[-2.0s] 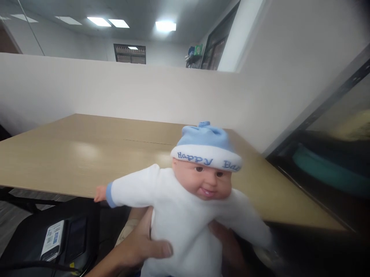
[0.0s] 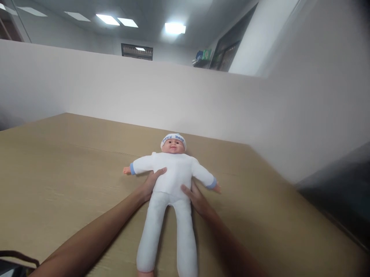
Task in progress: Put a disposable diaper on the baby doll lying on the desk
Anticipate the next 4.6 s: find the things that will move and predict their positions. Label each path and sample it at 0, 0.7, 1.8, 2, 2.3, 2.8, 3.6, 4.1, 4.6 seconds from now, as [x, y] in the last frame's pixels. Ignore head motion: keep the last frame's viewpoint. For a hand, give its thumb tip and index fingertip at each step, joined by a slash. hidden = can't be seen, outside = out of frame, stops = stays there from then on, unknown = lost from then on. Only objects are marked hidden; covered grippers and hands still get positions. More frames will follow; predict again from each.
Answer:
baby doll in white outfit: [171, 182] [168, 162] [171, 160] stops
left hand: [167, 168]/[171, 167] [164, 153]/[168, 151] [166, 153]/[169, 152] [166, 153]/[170, 154] [166, 153]/[169, 152] stops
right hand: [181, 182]/[178, 176] [175, 165]/[176, 156] [177, 163]/[177, 155] stops

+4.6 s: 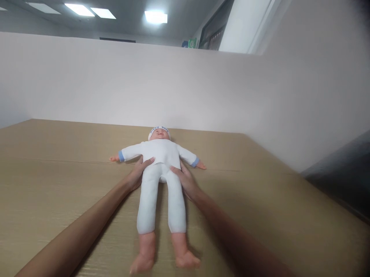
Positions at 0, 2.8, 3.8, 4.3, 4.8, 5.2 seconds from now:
baby doll in white outfit: [161, 164] [159, 176] stops
left hand: [154, 157]/[158, 153] outside unknown
right hand: [171, 165]/[171, 154] outside unknown

